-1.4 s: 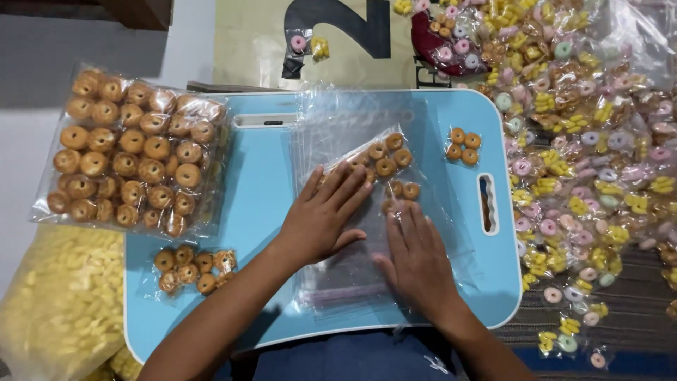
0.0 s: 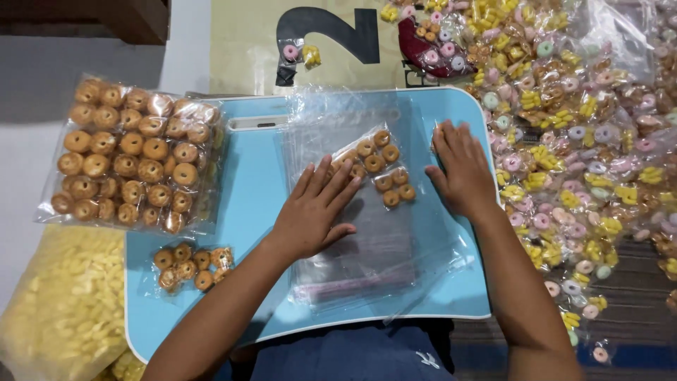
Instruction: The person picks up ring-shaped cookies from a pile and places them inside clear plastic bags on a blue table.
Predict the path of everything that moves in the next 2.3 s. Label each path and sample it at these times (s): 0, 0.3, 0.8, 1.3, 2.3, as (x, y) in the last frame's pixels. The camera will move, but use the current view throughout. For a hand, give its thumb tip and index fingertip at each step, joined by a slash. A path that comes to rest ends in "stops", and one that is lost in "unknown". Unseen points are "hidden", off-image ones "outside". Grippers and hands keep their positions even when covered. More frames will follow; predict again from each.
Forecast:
small packet of four ring cookies: (443, 142) (452, 159) (461, 171) (478, 165) (464, 155)
right hand: (431, 163)/(450, 127) (447, 160)/(453, 142) (453, 168)/(467, 143) (480, 149)/(490, 142) (473, 157)/(488, 132)

